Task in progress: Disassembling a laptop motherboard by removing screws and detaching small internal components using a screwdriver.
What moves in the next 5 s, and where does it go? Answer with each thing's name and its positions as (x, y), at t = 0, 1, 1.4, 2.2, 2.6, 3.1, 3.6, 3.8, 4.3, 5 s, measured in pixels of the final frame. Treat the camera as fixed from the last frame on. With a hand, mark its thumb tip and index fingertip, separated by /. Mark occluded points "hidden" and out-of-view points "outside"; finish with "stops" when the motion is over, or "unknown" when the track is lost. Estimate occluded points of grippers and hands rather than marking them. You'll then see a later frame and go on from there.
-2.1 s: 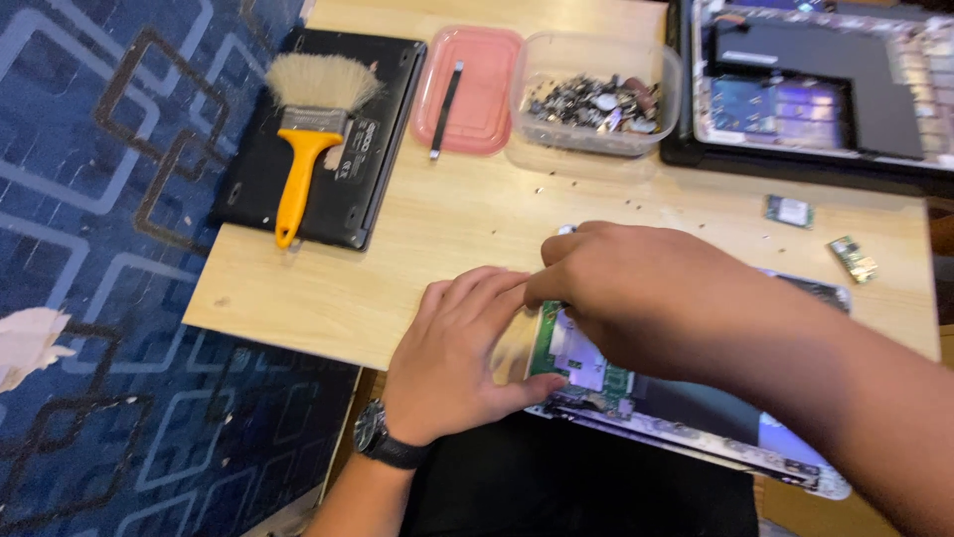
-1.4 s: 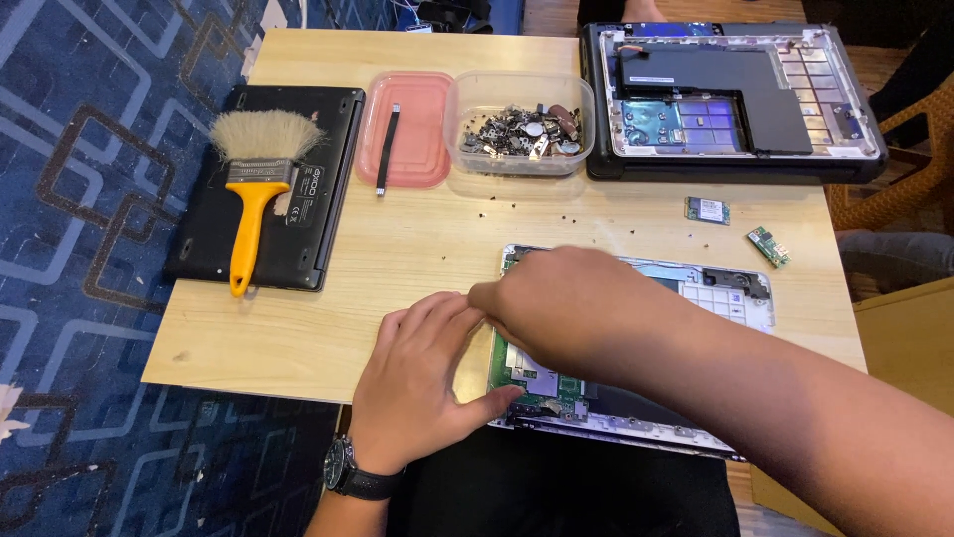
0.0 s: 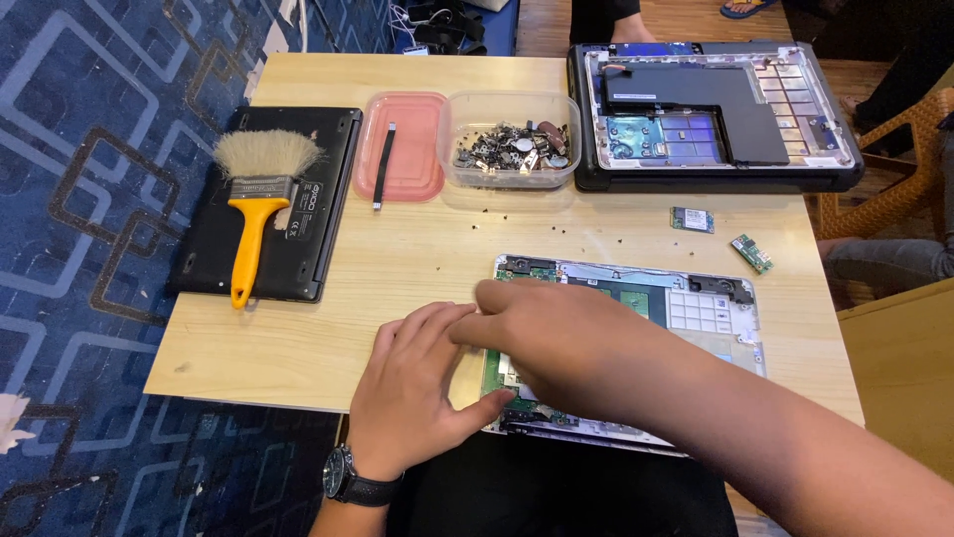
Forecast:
left hand: (513, 394)/(484, 321) (498, 363)/(505, 331) (488, 339)/(487, 333) (478, 331)/(478, 344) (477, 336)/(487, 357) (470, 334)/(478, 342) (493, 343)/(498, 357) (482, 354)/(489, 360) (483, 322)/(480, 334) (496, 265)/(493, 256)
right hand: (529, 359)/(464, 347) (766, 337)/(778, 321) (757, 337)/(778, 321) (754, 339)/(768, 323) stops

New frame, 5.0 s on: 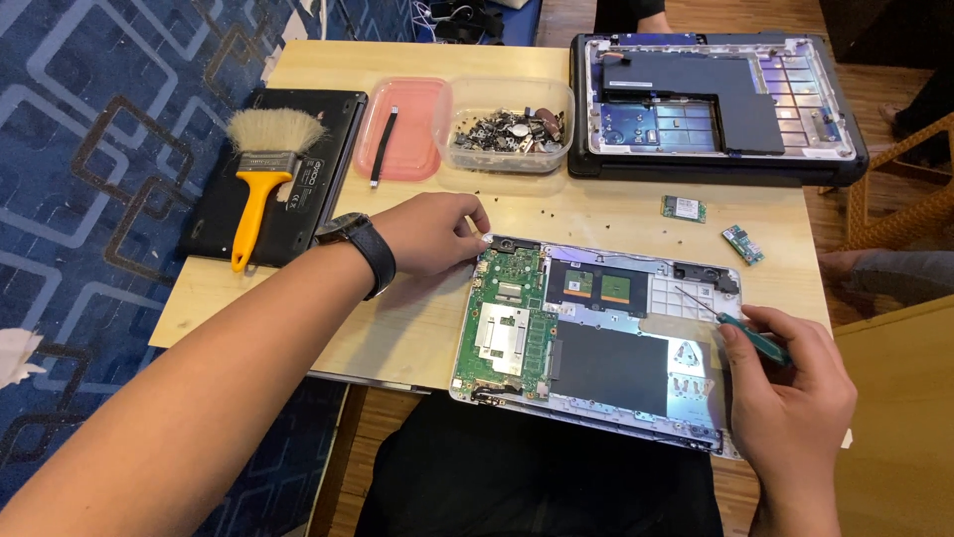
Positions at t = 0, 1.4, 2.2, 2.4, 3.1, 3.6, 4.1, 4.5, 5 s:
small screwdriver with teal handle and red cap: (735, 325) (520, 210) hidden hidden hidden hidden (560, 215) (570, 224) (563, 217)
left hand: (483, 244)/(483, 237) (455, 146)/(430, 173) (459, 138)/(431, 163) (457, 135)/(428, 162) (456, 133)/(433, 155) (456, 136)/(440, 155) (458, 138)/(444, 159) stops
right hand: (731, 329)/(744, 313) (484, 220)/(523, 215) (484, 232)/(529, 222) (482, 226)/(492, 229) (474, 225)/(496, 222) (477, 238)/(483, 222) (534, 233)/(562, 217) (545, 237)/(573, 225) (537, 232)/(565, 225)

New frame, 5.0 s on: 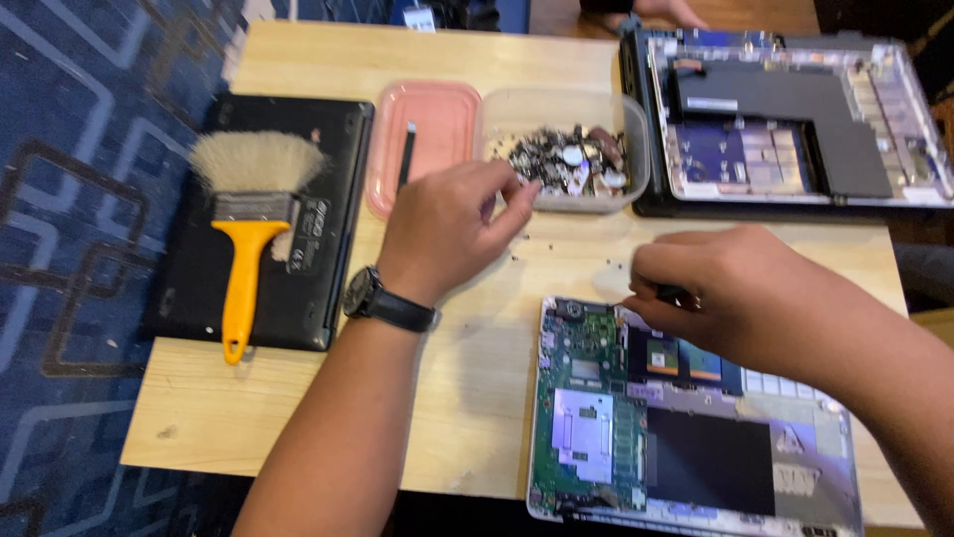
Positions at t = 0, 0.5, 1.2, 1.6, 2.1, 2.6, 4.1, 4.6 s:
small screwdriver with teal handle and red cap: (666, 294) (876, 376) (915, 399) (890, 438) (861, 452) (837, 421) (870, 521) outside
left hand: (533, 191)/(512, 214) (572, 241)/(552, 244) (724, 515)/(689, 443) outside/(671, 531) (662, 526)/(643, 433) (658, 509)/(640, 436) (651, 495)/(640, 437) (648, 497)/(639, 435)
right hand: (630, 309)/(670, 305) (860, 376)/(879, 363) (908, 390)/(928, 390) (863, 424)/(896, 440) (808, 447)/(845, 464) (794, 422)/(822, 429) (843, 534)/(863, 536) outside

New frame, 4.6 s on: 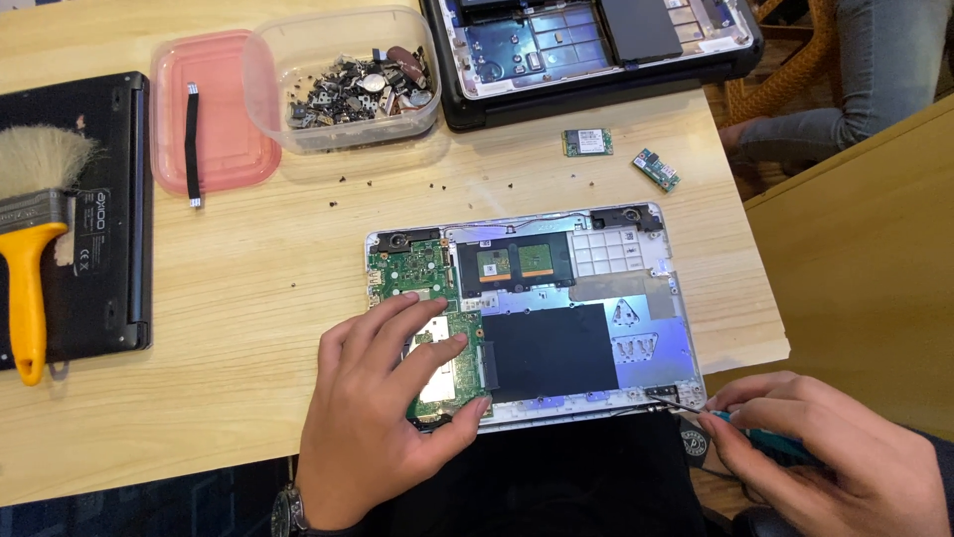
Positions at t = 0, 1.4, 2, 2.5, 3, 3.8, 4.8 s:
small screwdriver with teal handle and red cap: (739, 428) (751, 398) (706, 369) (716, 292) (727, 290) (719, 295) (721, 298)
left hand: (484, 401)/(465, 344) (465, 414)/(444, 338) (476, 438)/(445, 349) (562, 337)/(537, 248) (588, 265)/(611, 183) (474, 252)/(518, 155) (441, 250)/(444, 165)
right hand: (716, 443)/(722, 420) (727, 410)/(735, 392) (682, 382)/(688, 357) (698, 269)/(718, 282) (715, 274)/(732, 280) (704, 280)/(725, 285) (706, 280)/(722, 287)

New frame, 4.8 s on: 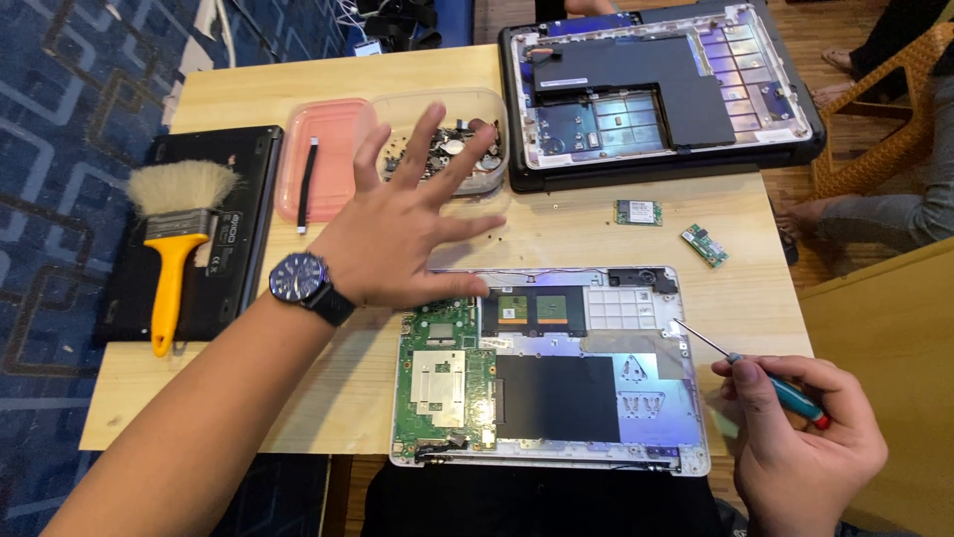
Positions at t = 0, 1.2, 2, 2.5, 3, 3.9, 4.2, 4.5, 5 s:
small screwdriver with teal handle and red cap: (757, 376) (752, 382) (679, 378) (634, 380) (754, 416) (766, 428) stops
left hand: (489, 293)/(503, 220) (451, 421)/(423, 309) (464, 408)/(442, 300) (461, 401)/(441, 300) (489, 423)/(459, 349) (625, 432)/(595, 429) (619, 429)/(600, 436) (620, 432)/(591, 437) (617, 427)/(586, 439)
right hand: (742, 356)/(760, 365) (717, 356)/(740, 376) (643, 383)/(693, 394) (610, 393)/(651, 394) (744, 346)/(765, 375) (765, 354)/(787, 389) stops

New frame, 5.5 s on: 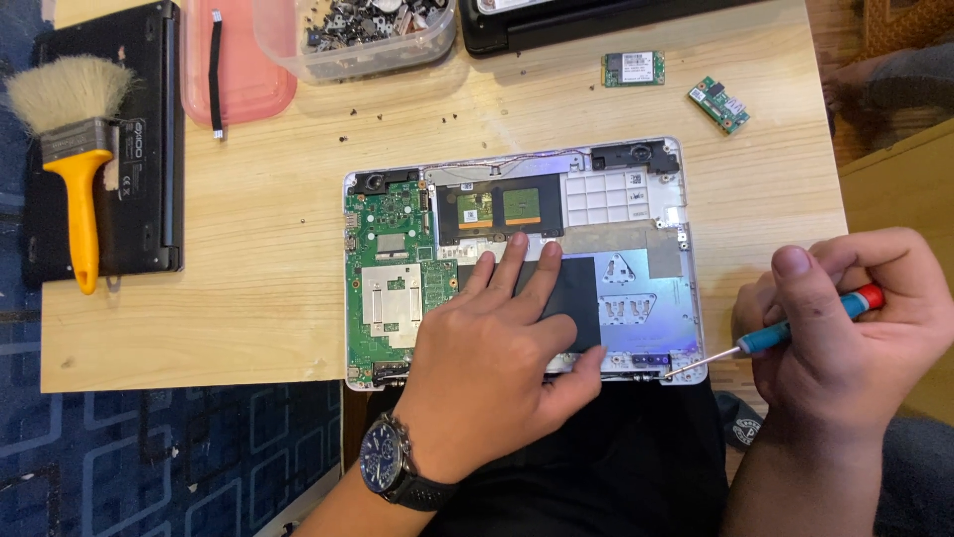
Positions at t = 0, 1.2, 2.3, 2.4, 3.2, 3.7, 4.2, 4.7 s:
small screwdriver with teal handle and red cap: (775, 336) (774, 335) (552, 307) (515, 311) (433, 322) (674, 234) (826, 179) (821, 207)
left hand: (602, 352)/(550, 358) (575, 351)/(552, 362) (376, 315)/(365, 236) (369, 316)/(362, 239) (319, 320)/(350, 248) (310, 317)/(340, 247) (300, 315)/(327, 265) (312, 306)/(339, 256)
right hand: (790, 243)/(815, 281) (789, 242)/(817, 281) (524, 300)/(559, 301) (488, 318)/(515, 303) (413, 333)/(456, 323) (456, 330)/(425, 351) (843, 205)/(826, 224) (836, 239)/(825, 245)

